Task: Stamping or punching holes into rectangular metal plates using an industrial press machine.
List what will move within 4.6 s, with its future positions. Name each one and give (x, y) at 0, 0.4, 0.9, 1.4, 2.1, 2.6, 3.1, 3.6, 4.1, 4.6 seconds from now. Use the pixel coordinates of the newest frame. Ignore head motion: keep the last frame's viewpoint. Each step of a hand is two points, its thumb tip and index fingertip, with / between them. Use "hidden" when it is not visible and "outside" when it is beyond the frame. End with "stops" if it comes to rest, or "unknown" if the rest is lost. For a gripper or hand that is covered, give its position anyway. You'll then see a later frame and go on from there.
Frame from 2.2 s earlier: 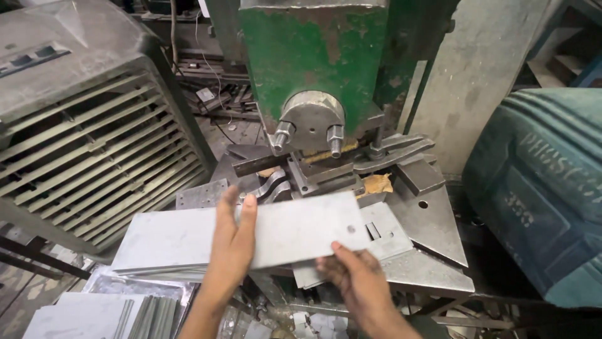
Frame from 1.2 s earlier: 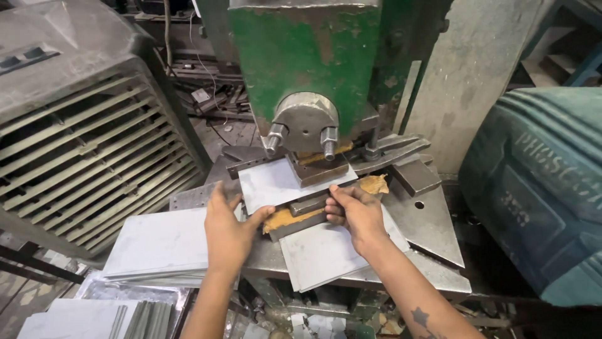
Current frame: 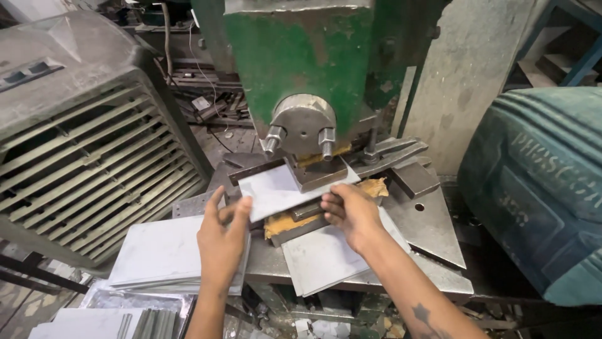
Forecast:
grey rectangular metal plate: (295, 187) (339, 241) (337, 252) (337, 252) (337, 252) (337, 252) (337, 252) hidden hidden hidden
grey rectangular metal plate: (175, 250) (174, 245) (225, 248) (296, 210) (291, 189) (292, 188) (294, 190) (343, 248) (337, 250) (337, 250)
grey rectangular metal plate: hidden hidden (161, 254) (161, 254) (161, 254) (161, 254) (161, 254) (173, 249) (237, 253) (298, 200)
left hand: (255, 204)/(221, 189) (233, 194)/(225, 191) (233, 204)/(215, 197) (256, 210)/(220, 200) (270, 214)/(232, 191) (269, 211)/(228, 190) (267, 213)/(221, 185) (199, 192)/(192, 190) (263, 212)/(242, 201) (265, 227)/(226, 210)
right hand: (336, 188)/(334, 189) (383, 250)/(379, 253) (323, 280)/(316, 275) (337, 215)/(337, 220) (330, 191)/(331, 200) (329, 189)/(331, 200) (333, 188)/(330, 190) (382, 256)/(377, 262) (313, 271)/(305, 276) (365, 206)/(360, 208)

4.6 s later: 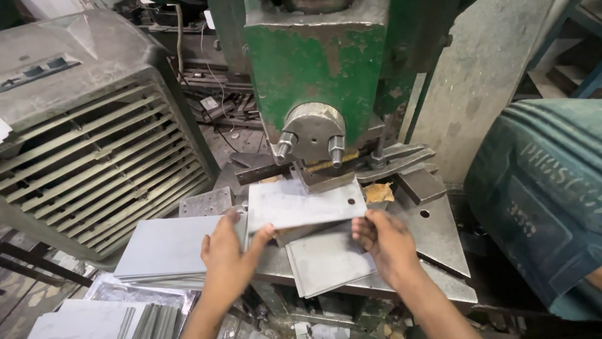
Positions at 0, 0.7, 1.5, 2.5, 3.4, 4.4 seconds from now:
grey rectangular metal plate: (306, 203) (294, 192) (297, 191) (337, 235) (342, 248) (342, 248)
grey rectangular metal plate: (179, 246) (179, 246) (179, 246) (171, 243) (206, 258) (206, 223)
left hand: (270, 231)/(232, 213) (266, 222)/(226, 206) (270, 221)/(229, 204) (230, 240)/(215, 208) (269, 238)/(223, 215) (189, 214)/(144, 205)
right hand: (370, 213)/(364, 214) (347, 196)/(348, 203) (349, 195)/(351, 201) (368, 245)/(369, 253) (299, 323)/(294, 298) (277, 240)/(263, 230)

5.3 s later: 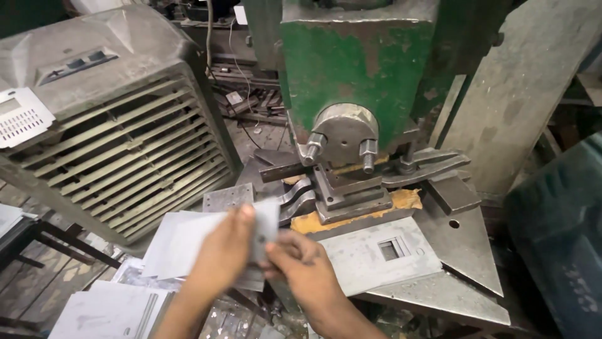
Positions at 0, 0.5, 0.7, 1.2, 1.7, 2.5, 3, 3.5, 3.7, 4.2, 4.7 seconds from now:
grey rectangular metal plate: (226, 240) (210, 246) (211, 245) (266, 258) (325, 235) (316, 196) (322, 197) (320, 199) (322, 197) (375, 259) (371, 262)
grey rectangular metal plate: (174, 243) (174, 243) (174, 243) (174, 243) (174, 243) (174, 243) (174, 243) (174, 243) (174, 243) (211, 247) (212, 247)
left hand: (245, 207)/(242, 213) (216, 230)/(188, 211) (217, 228)/(190, 210) (297, 232)/(274, 211) (285, 225)/(254, 219) (286, 225)/(255, 194) (294, 224)/(256, 195) (292, 221)/(258, 190) (307, 231)/(272, 192) (174, 255)/(137, 244) (163, 247)/(133, 245)
right hand: (268, 246)/(260, 245) (307, 308)/(296, 315) (311, 280)/(297, 281) (316, 280)/(310, 272) (378, 229)/(372, 228) (366, 204)/(369, 214) (374, 204)/(375, 215) (372, 204)/(370, 212) (359, 201)/(356, 205) (411, 271)/(406, 279) (376, 280)/(375, 301)

